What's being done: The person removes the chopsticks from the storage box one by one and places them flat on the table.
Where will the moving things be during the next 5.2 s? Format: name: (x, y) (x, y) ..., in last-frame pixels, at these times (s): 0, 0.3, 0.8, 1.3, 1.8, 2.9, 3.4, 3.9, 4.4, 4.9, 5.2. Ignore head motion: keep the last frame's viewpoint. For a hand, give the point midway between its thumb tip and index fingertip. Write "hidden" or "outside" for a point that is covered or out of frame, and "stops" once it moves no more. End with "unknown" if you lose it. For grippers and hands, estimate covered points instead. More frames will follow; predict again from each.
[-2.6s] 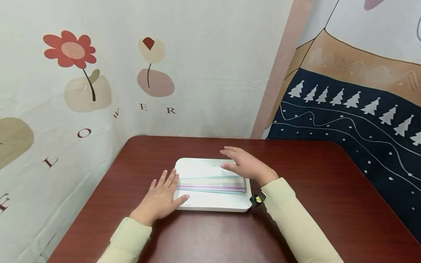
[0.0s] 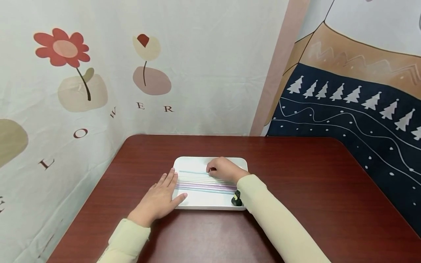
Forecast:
light blue chopstick: (210, 173) (210, 173) (210, 171) (211, 168) (218, 159) (271, 156) (277, 158) (280, 159) (279, 158) stops
right hand: (203, 175) (202, 174) (202, 173) (204, 169) (211, 160) (265, 156) (272, 159) (274, 159) (272, 159) stops

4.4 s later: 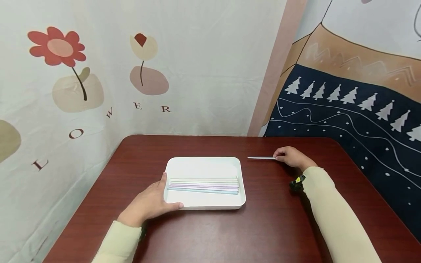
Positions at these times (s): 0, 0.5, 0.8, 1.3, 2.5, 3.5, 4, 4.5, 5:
right hand: (270, 159) (268, 159) (268, 160) (245, 150) (197, 172) (198, 175) stops

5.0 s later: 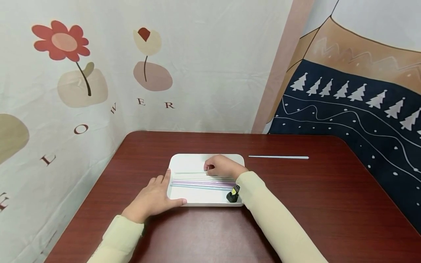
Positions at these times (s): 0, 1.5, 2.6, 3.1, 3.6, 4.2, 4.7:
pale green chopstick: (207, 172) (219, 155) (279, 157) (281, 162) stops
right hand: (201, 174) (213, 155) (273, 157) (275, 163) stops

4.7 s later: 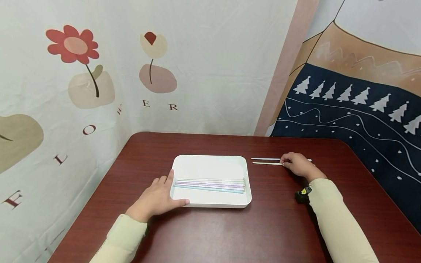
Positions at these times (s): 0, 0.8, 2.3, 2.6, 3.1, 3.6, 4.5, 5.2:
right hand: (277, 165) (269, 160) (218, 154) (210, 161) (203, 169) (202, 176) (202, 177) (203, 170)

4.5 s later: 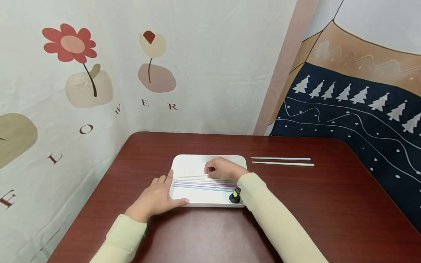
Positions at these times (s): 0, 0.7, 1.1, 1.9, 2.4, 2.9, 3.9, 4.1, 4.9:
cream chopstick: (209, 175) (209, 169) (212, 164) (245, 159) (268, 161) (282, 165) (284, 168) stops
right hand: (202, 177) (203, 170) (206, 165) (238, 159) (260, 161) (274, 165) (276, 169) (276, 169) (252, 155)

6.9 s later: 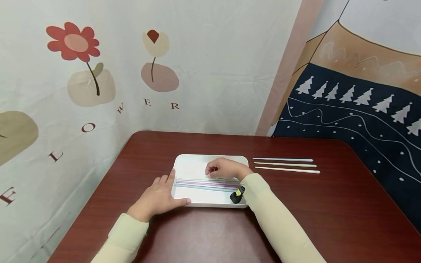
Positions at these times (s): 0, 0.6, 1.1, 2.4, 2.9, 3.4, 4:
pale yellow-green chopstick: (210, 180) (210, 178) (210, 176) (219, 159) (243, 157) (271, 163) (288, 171)
right hand: (203, 177) (203, 178) (202, 178) (211, 161) (237, 158) (264, 163) (281, 172)

